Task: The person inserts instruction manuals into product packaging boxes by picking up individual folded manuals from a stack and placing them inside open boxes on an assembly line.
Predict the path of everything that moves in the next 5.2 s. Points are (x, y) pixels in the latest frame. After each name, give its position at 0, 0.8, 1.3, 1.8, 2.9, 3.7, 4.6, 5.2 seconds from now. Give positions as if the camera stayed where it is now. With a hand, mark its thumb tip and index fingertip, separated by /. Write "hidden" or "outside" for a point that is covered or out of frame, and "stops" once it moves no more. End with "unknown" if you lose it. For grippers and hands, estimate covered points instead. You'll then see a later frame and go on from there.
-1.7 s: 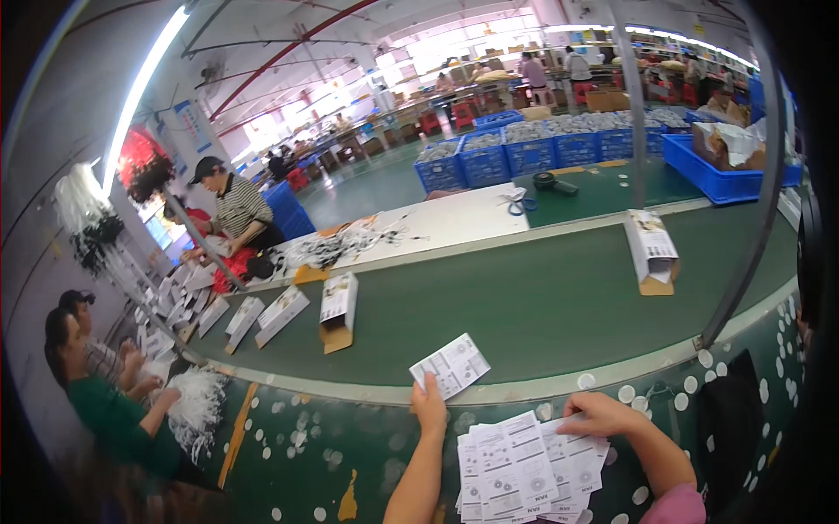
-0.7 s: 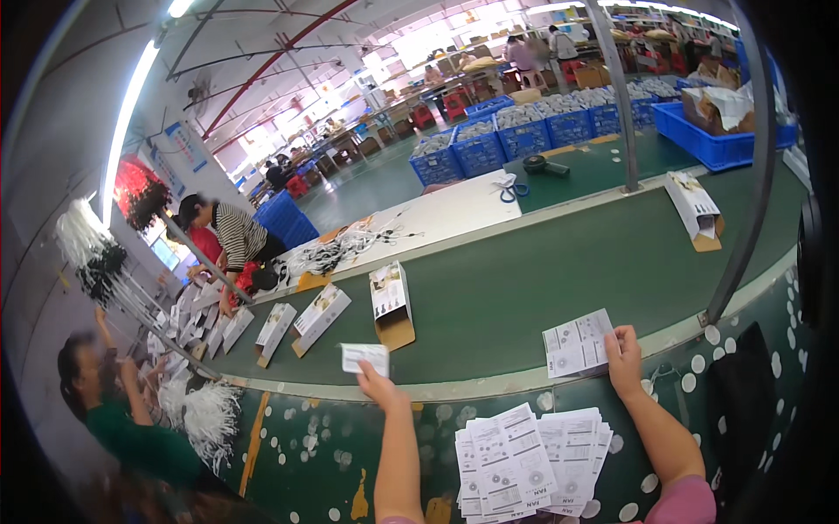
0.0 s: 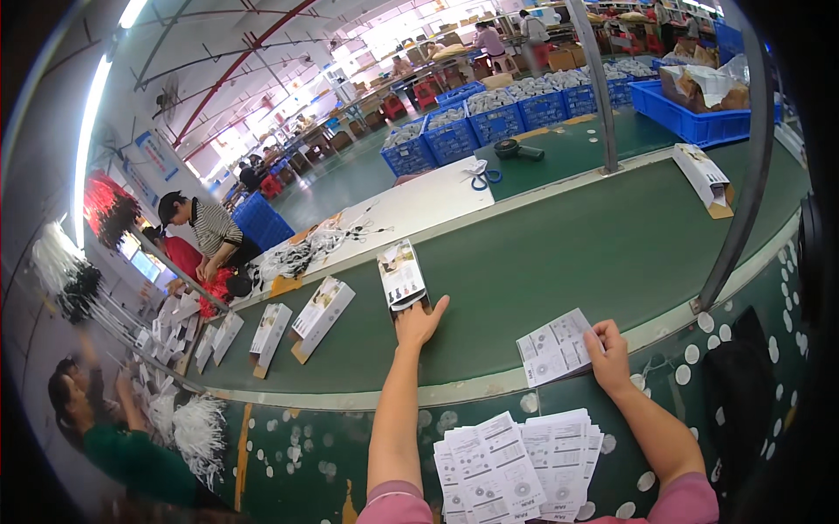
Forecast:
folded instruction manual: (556, 347) (560, 336) (555, 339) (563, 342) (552, 345) (531, 251) hidden hidden
folded instruction manual: (496, 466) (496, 466) (493, 455) (505, 429) (469, 277) hidden hidden hidden
folded instruction manual: hidden hidden hidden hidden (493, 489) (502, 472) (536, 442) (521, 440)
left hand: (440, 302)/(419, 303) (484, 401)/(489, 381) (491, 432)/(488, 414) (469, 414)/(479, 410) (475, 309)/(486, 293) (462, 478)/(465, 434) (458, 455)/(449, 429) (368, 432)/(398, 399)
right hand: (588, 335)/(592, 335) (593, 329)/(596, 329) (592, 330)/(596, 329) (599, 330)/(600, 330) (589, 338)/(593, 338) (539, 275)/(538, 272) (570, 348)/(551, 317) (631, 409)/(619, 361)

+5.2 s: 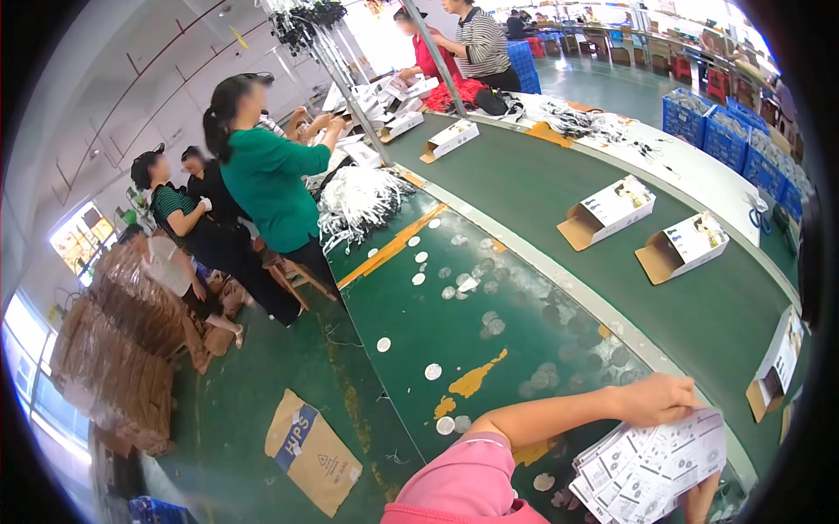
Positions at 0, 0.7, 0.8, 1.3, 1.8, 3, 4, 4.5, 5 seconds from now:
folded instruction manual: (682, 448) (698, 270) (686, 275) hidden hidden hidden hidden hidden hidden
folded instruction manual: hidden (701, 418) (698, 415) (704, 416) (651, 237) hidden hidden hidden hidden
folded instruction manual: hidden (658, 451) (658, 451) (658, 451) (601, 385) (653, 366) (713, 364) (692, 165) (573, 38)
folded instruction manual: hidden hidden hidden hidden hidden (639, 402) (691, 398) (776, 330) (777, 335)
left hand: (685, 413)/(695, 406) (681, 287)/(689, 278) (683, 292)/(687, 285) (673, 380)/(685, 366) (588, 368)/(611, 340) (624, 305)/(634, 289) (672, 274)/(655, 289) (632, 169)/(631, 171) (543, 68)/(551, 72)
right hand: (690, 476)/(706, 453) (719, 441)/(715, 446) (717, 437)/(713, 441) (723, 432)/(727, 427) (638, 264)/(640, 262) (653, 387)/(668, 376) (714, 392)/(716, 382) (779, 374)/(776, 371) (777, 383)/(777, 387)

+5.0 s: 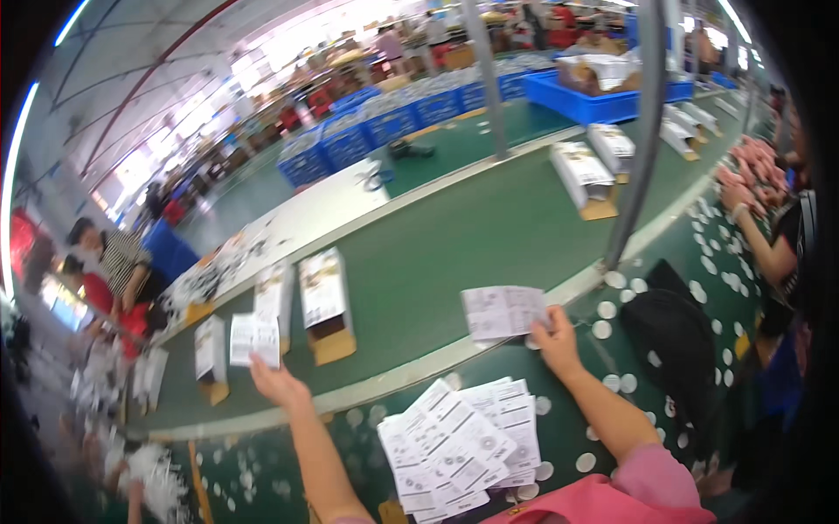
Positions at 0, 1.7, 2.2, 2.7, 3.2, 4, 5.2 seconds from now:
folded instruction manual: (505, 312) (524, 272) (402, 239) (452, 226) hidden hidden hidden
folded instruction manual: (456, 432) (465, 405) (458, 409) (401, 368) (371, 273) hidden hidden
folded instruction manual: hidden hidden hidden hidden (502, 413) (493, 403) (517, 306)
left hand: (252, 359)/(255, 351) (427, 394)/(421, 384) (417, 394)/(418, 388) (350, 356)/(363, 349) (398, 302)/(397, 292) (379, 384)/(392, 358) (366, 361)/(376, 363)
right hand: (532, 324)/(537, 319) (539, 292)/(541, 289) (420, 263)/(419, 257) (447, 262)/(450, 242) (489, 399)/(478, 369) (468, 387)/(478, 375) (546, 304)/(544, 301)

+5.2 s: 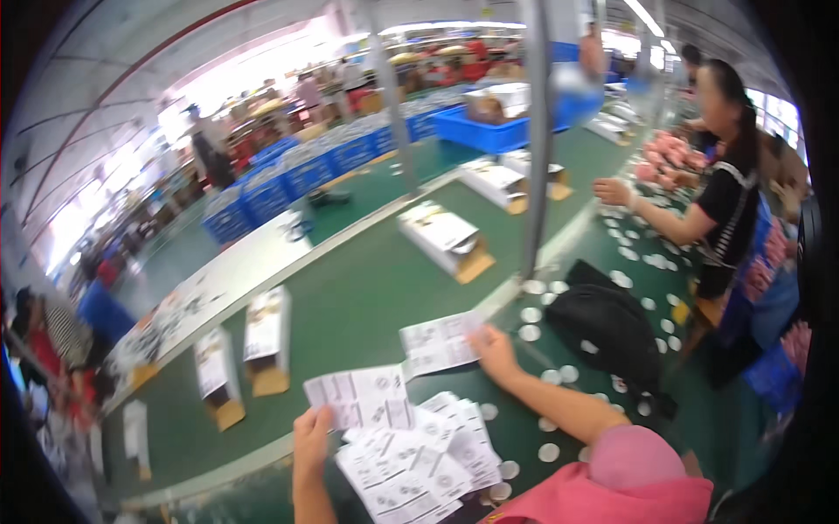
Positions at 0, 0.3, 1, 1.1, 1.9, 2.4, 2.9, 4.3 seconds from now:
folded instruction manual: (443, 342) (423, 285) (326, 327) hidden hidden hidden hidden hidden
folded instruction manual: (359, 398) (253, 390) (227, 382) (246, 367) hidden hidden hidden hidden
folded instruction manual: hidden (391, 437) (391, 437) (391, 437) (286, 445) (267, 433) (243, 435) (240, 433)
folded instruction manual: hidden hidden hidden hidden (296, 511) (255, 508) (187, 425) (198, 405)
left hand: (324, 412)/(332, 411) (248, 417)/(256, 409) (255, 410)/(247, 399) (274, 394)/(268, 380) (262, 487)/(270, 470) (226, 490)/(228, 490) (176, 439)/(182, 436) (201, 416)/(202, 414)
right hand: (468, 336)/(466, 333) (422, 286)/(419, 286) (328, 352)/(324, 342) (322, 370)/(328, 369) (291, 424)/(296, 426) (281, 430)/(288, 427) (256, 436)/(262, 430) (244, 435)/(249, 433)

